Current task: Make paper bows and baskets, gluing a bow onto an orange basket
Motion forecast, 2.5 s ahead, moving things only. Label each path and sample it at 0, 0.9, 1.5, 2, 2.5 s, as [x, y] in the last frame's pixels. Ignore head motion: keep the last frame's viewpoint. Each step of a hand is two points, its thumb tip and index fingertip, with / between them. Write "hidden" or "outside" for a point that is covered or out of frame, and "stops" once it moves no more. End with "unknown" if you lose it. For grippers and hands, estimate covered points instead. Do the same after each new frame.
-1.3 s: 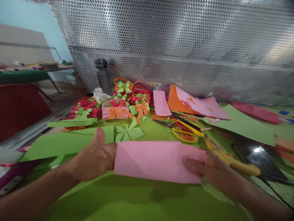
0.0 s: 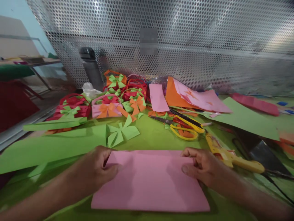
pink paper sheet: [150, 180] [151, 174] [157, 176] [161, 177] [162, 175]
left hand: [122, 166]/[107, 174] [121, 159]/[120, 154] [144, 209]/[154, 175] [145, 192]/[154, 179] [146, 191]/[153, 178]
right hand: [179, 169]/[182, 170] [178, 158]/[192, 166] [178, 159]/[191, 167] [179, 161]/[189, 171] [178, 160]/[188, 168]

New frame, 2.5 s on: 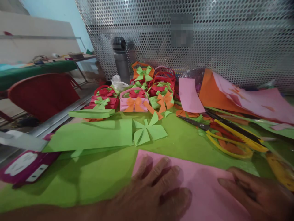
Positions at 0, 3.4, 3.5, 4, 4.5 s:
pink paper sheet: [195, 192] [191, 197] stops
left hand: [179, 210]/[186, 194] outside/[180, 205] outside/[181, 205] outside/[182, 203] outside/[184, 204]

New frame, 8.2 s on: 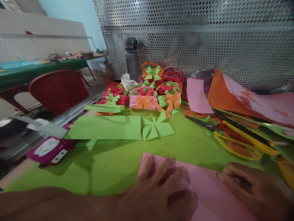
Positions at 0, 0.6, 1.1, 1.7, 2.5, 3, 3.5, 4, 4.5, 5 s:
pink paper sheet: [199, 193] [199, 198] [189, 170] [192, 172] [186, 168] [181, 169] [184, 153] [170, 155] stops
left hand: [189, 214]/[191, 196] outside/[198, 200] outside/[194, 175] outside/[197, 179] outside/[203, 204] outside/[136, 183] outside/[188, 176] outside/[177, 178] outside/[177, 178] outside/[177, 177]
right hand: [220, 173]/[232, 190] [223, 172]/[230, 179] outside/[190, 179] outside/[231, 193] outside/[204, 186] outside/[204, 184] [207, 208]/[201, 172] [187, 181]/[202, 191] [197, 185]/[213, 195] [230, 186]/[253, 201]

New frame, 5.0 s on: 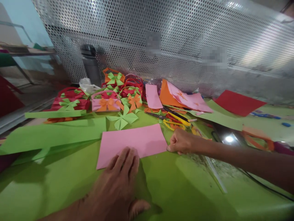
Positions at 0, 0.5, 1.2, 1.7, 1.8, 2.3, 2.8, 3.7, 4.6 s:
pink paper sheet: [134, 143] [147, 145] [152, 139] [151, 143] [150, 143] [147, 143] [147, 143] [151, 141] [145, 139]
left hand: [147, 204]/[139, 158] [142, 165]/[144, 149] [153, 156]/[142, 155] [138, 152]/[129, 151] [135, 151]/[125, 150] [119, 140]/[112, 143] [109, 138]/[106, 139] [150, 158]/[153, 139] [140, 167]/[137, 150]
right hand: [170, 150]/[178, 153] [175, 142]/[177, 147] [166, 159]/[167, 164] [163, 161]/[166, 163] [163, 161]/[166, 163] [164, 160]/[166, 164] [165, 161]/[167, 165] [164, 161]/[168, 166] [177, 158]/[169, 155]

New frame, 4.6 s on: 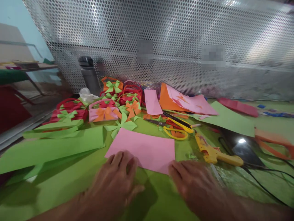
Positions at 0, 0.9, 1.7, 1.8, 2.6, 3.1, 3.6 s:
pink paper sheet: [144, 150] [145, 151] [147, 162] [148, 148] [143, 154] [146, 163] [146, 145]
left hand: [139, 183]/[136, 163] [141, 182]/[151, 166] [122, 145]/[120, 152] [116, 141]/[119, 147] [121, 181]/[127, 178] [127, 181]/[129, 190] [121, 163]/[133, 155]
right hand: [179, 172]/[170, 169] [171, 138]/[171, 142] [178, 172]/[172, 171] [169, 156]/[165, 152] [173, 183]/[156, 166] [166, 178]/[166, 182] [160, 156]/[173, 165]

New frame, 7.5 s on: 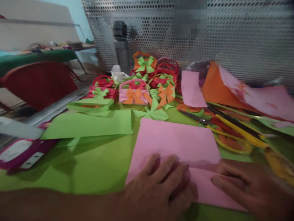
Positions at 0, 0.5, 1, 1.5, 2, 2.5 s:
pink paper sheet: [178, 155] [171, 152] stops
left hand: [182, 201]/[194, 185] [165, 186]/[191, 183] [164, 187]/[190, 185] [164, 184]/[190, 184] [167, 186]/[194, 187] [170, 205]/[200, 191]

